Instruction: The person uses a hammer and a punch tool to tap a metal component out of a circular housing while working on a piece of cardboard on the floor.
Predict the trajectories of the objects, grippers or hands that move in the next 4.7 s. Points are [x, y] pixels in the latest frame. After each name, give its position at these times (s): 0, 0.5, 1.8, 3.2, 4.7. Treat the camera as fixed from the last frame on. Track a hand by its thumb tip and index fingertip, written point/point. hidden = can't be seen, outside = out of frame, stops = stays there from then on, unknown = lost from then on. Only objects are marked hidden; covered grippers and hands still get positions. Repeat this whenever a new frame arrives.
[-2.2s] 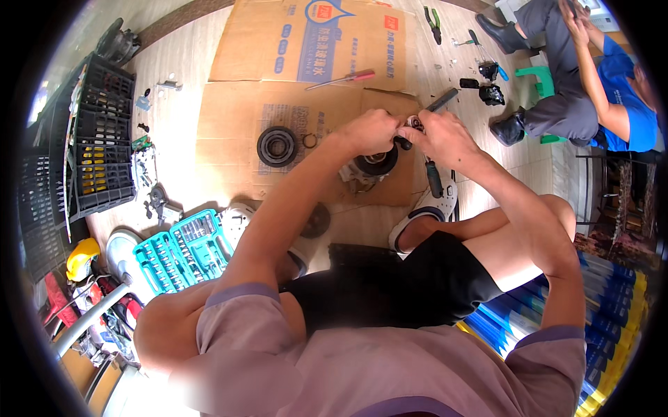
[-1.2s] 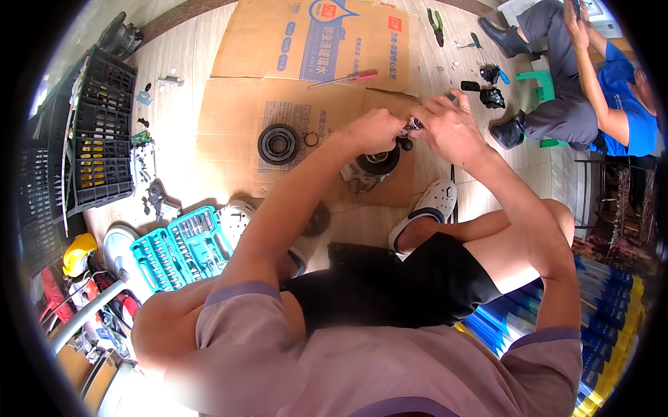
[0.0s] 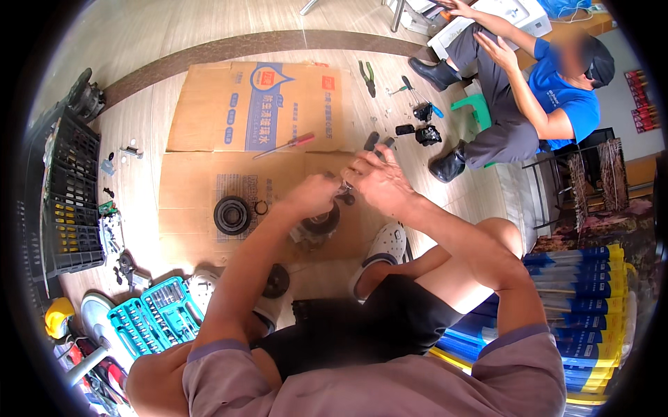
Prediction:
ratchet wrench with dark handle: [364, 154] [365, 165] [369, 164] [364, 165] [372, 208]
right hand: [349, 186]/[347, 170] [349, 193]/[351, 180] [348, 191]/[350, 177] [353, 194]/[350, 183] [344, 198]/[353, 187]

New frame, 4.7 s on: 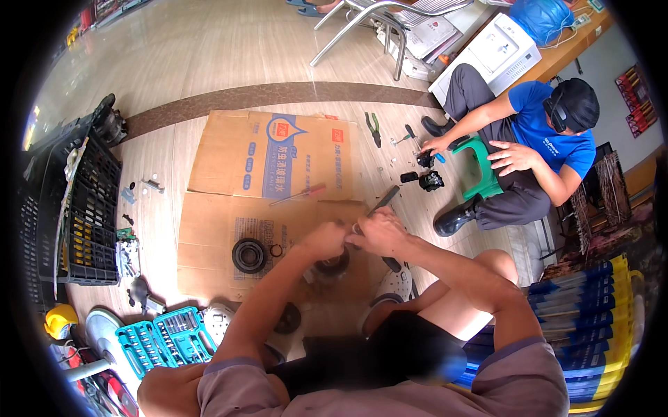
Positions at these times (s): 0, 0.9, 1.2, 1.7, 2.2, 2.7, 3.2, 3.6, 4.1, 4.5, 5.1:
ratchet wrench with dark handle: [380, 250] [377, 210] [373, 210] [366, 204] [364, 202] [379, 230] [358, 200] [374, 211] [379, 214] [376, 213] [374, 207]
right hand: [355, 242]/[363, 232] [364, 236]/[364, 225] [363, 237]/[361, 225] [362, 232]/[360, 220] [359, 233]/[360, 219] [356, 238]/[364, 233] [359, 231]/[356, 221] [358, 236]/[360, 218] [356, 236]/[360, 221] [358, 233]/[357, 223] [362, 225]/[357, 219]

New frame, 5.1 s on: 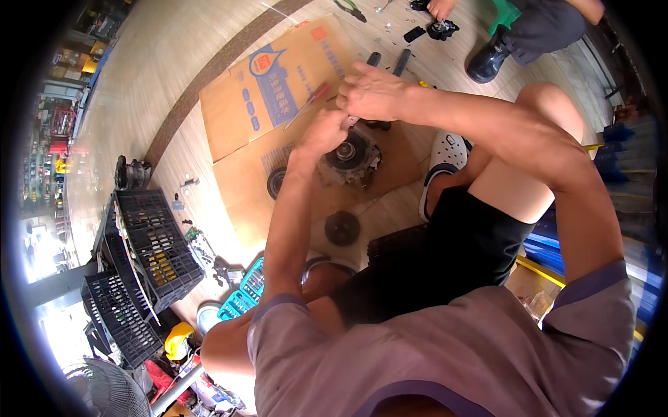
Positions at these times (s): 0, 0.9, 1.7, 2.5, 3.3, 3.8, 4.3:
ratchet wrench with dark handle: [363, 81] [406, 112] [408, 153] [392, 113] [407, 168] [410, 139] [389, 101]
small metal pliers: [343, 123] [372, 126] [369, 136] [376, 140] [378, 147] [379, 147] [378, 141]
left hand: [349, 121]/[349, 122] [378, 130]/[377, 129] [371, 143]/[371, 141] [373, 153]/[377, 144] stops
right hand: [361, 105]/[353, 102] [394, 126]/[393, 111] [369, 144]/[390, 133] [383, 144]/[386, 129] [380, 151]/[401, 156] [384, 152]/[398, 139] [394, 133]/[387, 128]

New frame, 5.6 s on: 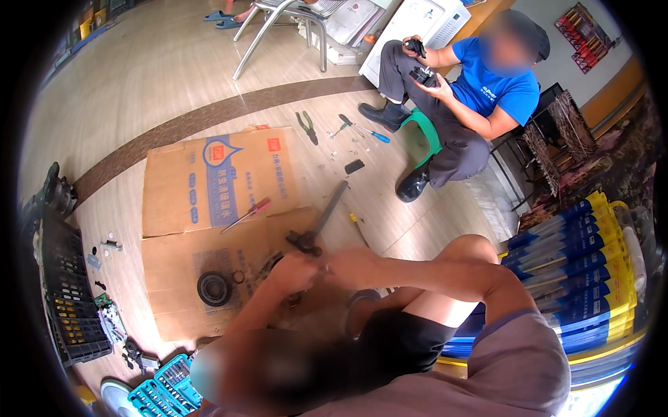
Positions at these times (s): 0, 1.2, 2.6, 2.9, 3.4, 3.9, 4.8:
ratchet wrench with dark handle: [347, 271] [349, 270] [352, 274] [340, 239] [344, 253] [353, 285] [350, 285]
right hand: [331, 276]/[335, 271] [330, 276]/[333, 264] [329, 275]/[341, 265] [326, 267]/[331, 255] [332, 272]/[332, 260] [325, 275]/[336, 265] [324, 278]/[336, 268]

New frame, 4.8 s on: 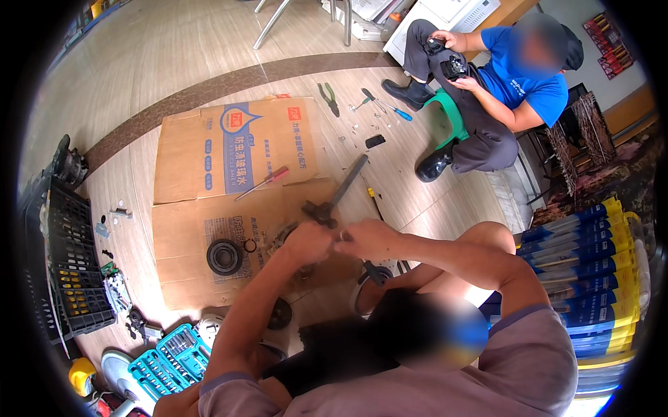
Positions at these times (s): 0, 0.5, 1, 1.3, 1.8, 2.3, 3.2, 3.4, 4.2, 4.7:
ratchet wrench with dark handle: [364, 262] [365, 230] [347, 205] [364, 264] [363, 233] [361, 225] [364, 232] [361, 214] [366, 235] [362, 215]
right hand: [338, 252]/[351, 243] [343, 246]/[352, 235] [343, 238]/[346, 228] [342, 251]/[351, 239] [351, 243]/[350, 236] [348, 245]/[349, 234] [350, 245]/[349, 237] [349, 239]/[345, 229] [342, 248]/[354, 236] [348, 239]/[347, 230]

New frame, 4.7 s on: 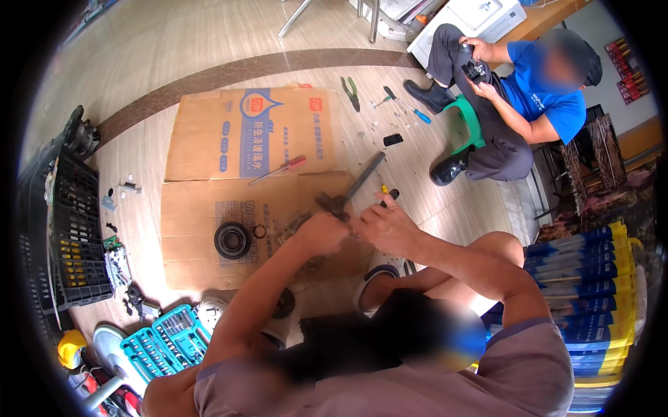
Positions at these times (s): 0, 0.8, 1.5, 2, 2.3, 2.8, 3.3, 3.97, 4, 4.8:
ratchet wrench with dark handle: [379, 211] [379, 211] [379, 209] [383, 235] [378, 238] [369, 241] [366, 244] [355, 239] stops
small metal pliers: [344, 234] [351, 230] [347, 225] [345, 241] [342, 244] [334, 246] [331, 239] [327, 244] stops
left hand: [336, 241]/[340, 234] [340, 238]/[343, 231] [336, 233]/[338, 230] [336, 243]/[338, 243] [331, 248]/[333, 246] [328, 254]/[332, 248] [330, 253]/[337, 247] [323, 260]/[330, 253] [324, 260]/[330, 253] [325, 258]/[333, 246]
right hand: [362, 234]/[363, 225] [368, 232]/[367, 222] [368, 233]/[367, 221] [367, 247]/[367, 233] [360, 252]/[366, 239] [352, 255]/[357, 241] [356, 254]/[351, 242] [350, 256]/[345, 250] [351, 257]/[346, 251] [344, 257]/[343, 249]

